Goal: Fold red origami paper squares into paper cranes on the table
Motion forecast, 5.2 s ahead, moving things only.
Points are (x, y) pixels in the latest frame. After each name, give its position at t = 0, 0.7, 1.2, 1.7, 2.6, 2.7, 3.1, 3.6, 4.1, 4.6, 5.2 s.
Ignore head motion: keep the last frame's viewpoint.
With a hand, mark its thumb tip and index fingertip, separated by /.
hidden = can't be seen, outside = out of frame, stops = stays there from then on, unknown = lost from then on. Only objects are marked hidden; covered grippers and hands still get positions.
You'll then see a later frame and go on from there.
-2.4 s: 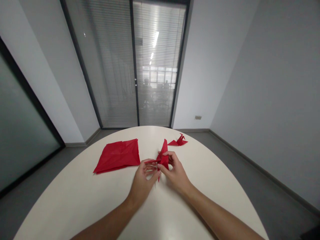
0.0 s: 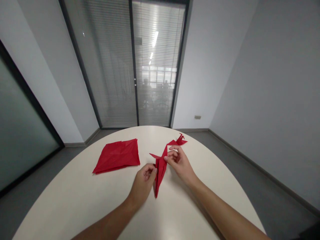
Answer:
red origami paper crane: (161, 166) (159, 168) (157, 166) (158, 166) (164, 163) (166, 163) (171, 166) (169, 161) (159, 160) (159, 158) (159, 161)
left hand: (158, 168)/(158, 173) (155, 166)/(152, 163) (154, 164)/(152, 166) (154, 166)/(150, 171) (152, 164)/(151, 163) (153, 165)/(151, 160) (161, 172)/(146, 153) (160, 173)/(158, 159) (157, 169)/(156, 161) (156, 168)/(154, 162) (156, 166)/(159, 158)
right hand: (165, 157)/(168, 151) (163, 160)/(163, 160) (162, 170)/(157, 159) (166, 163)/(162, 162) (177, 153)/(181, 155) (176, 154)/(182, 152) (171, 156)/(174, 154) (175, 153)/(173, 149) (167, 160)/(166, 154) (165, 158)/(166, 159) (167, 159)/(168, 158)

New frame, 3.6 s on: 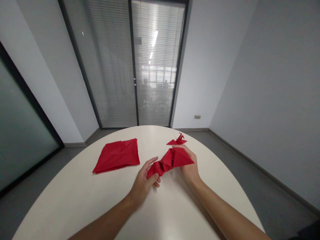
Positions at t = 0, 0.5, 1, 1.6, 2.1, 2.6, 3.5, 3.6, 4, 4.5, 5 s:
red origami paper crane: (169, 161) (159, 161) (159, 158) (159, 161) (162, 157) (160, 157) (160, 161) (161, 161) (163, 165) (163, 162) (165, 161)
left hand: (160, 173)/(157, 159) (157, 169)/(155, 161) (156, 168)/(154, 163) (156, 166)/(159, 158) (153, 167)/(154, 154) (152, 161)/(153, 160) (148, 159)/(150, 157) (151, 160)/(155, 157) (154, 164)/(157, 158) (153, 164)/(154, 157) (152, 163)/(151, 162)
right hand: (174, 154)/(173, 149) (166, 160)/(165, 155) (165, 158)/(166, 160) (167, 159)/(168, 158) (166, 155)/(165, 149) (168, 152)/(165, 149) (170, 152)/(167, 148) (169, 154)/(168, 149) (171, 152)/(171, 150) (173, 149)/(173, 149) (173, 149)/(173, 150)

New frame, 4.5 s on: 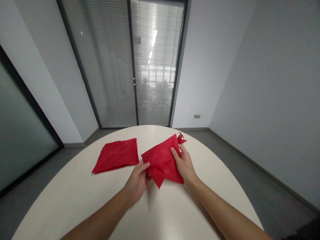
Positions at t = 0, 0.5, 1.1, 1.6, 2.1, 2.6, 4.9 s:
red origami paper crane: (162, 161) (164, 160) (153, 153) (153, 152) (152, 154) (158, 160) (118, 158)
left hand: (152, 163)/(153, 156) (151, 161)/(150, 161) (147, 159)/(145, 161) (147, 159)/(148, 158) (152, 164)/(155, 162) (152, 162)/(152, 159) (110, 150)/(107, 144)
right hand: (172, 148)/(172, 148) (172, 147)/(172, 148) (158, 165)/(163, 152) (164, 160)/(163, 158) (168, 155)/(166, 154) (173, 152)/(172, 152) (175, 143)/(173, 141)

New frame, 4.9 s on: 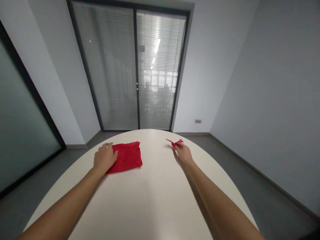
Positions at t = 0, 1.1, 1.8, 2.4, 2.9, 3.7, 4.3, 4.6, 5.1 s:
red origami paper crane: (176, 143) (155, 161) stops
left hand: (117, 150)/(114, 144) (160, 166)/(161, 162) (157, 163)/(157, 157) (151, 159)/(152, 160) (155, 163)/(156, 162) (156, 161)/(152, 160) (156, 159)/(155, 161) (156, 160)/(154, 160) (155, 160)/(152, 161)
right hand: (176, 146)/(174, 144) (157, 160)/(158, 152) (160, 155)/(159, 156) (155, 166)/(158, 162) (159, 154)/(161, 148) (159, 159)/(161, 156) (160, 157)/(160, 158) (160, 159)/(159, 158) (164, 156)/(162, 156)

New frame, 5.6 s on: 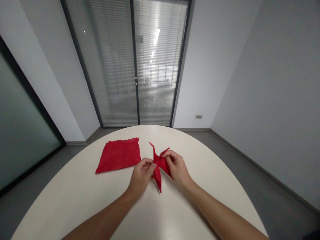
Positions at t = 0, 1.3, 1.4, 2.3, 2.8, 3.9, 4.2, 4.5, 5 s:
left hand: (157, 164)/(155, 167) (154, 162)/(150, 165) (153, 162)/(149, 165) (151, 161)/(149, 164) (151, 161)/(146, 165) (149, 161)/(149, 158) (150, 161)/(153, 158) (152, 163)/(153, 161) (149, 159)/(152, 156)
right hand: (166, 156)/(162, 158) (163, 154)/(159, 158) (157, 163)/(158, 154) (155, 168)/(156, 156) (164, 155)/(162, 154) (171, 151)/(169, 153) (170, 153)/(171, 150) (167, 155)/(168, 156) (170, 155)/(174, 150)

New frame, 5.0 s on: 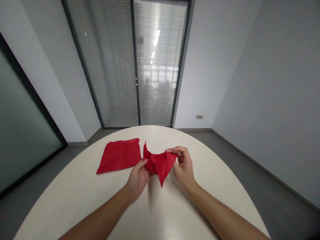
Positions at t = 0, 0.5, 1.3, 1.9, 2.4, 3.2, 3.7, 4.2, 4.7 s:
red origami paper crane: (159, 163) (157, 162) (156, 159) (154, 161) (154, 160) (155, 157) (157, 158) (158, 158) (158, 151)
left hand: (149, 159)/(152, 156) (145, 158)/(146, 154) (150, 159)/(148, 148) (148, 157)/(141, 145) (146, 156)/(145, 150) (147, 156)/(144, 149) (134, 151)/(143, 150) (137, 151)/(145, 150) (157, 174)/(158, 156)
right hand: (169, 155)/(173, 150) (169, 153)/(169, 154) (164, 158)/(163, 146) (163, 155)/(163, 149) (162, 162)/(164, 145) (167, 151)/(171, 146) (172, 148)/(175, 142) (171, 148)/(176, 142) (157, 165)/(161, 149)

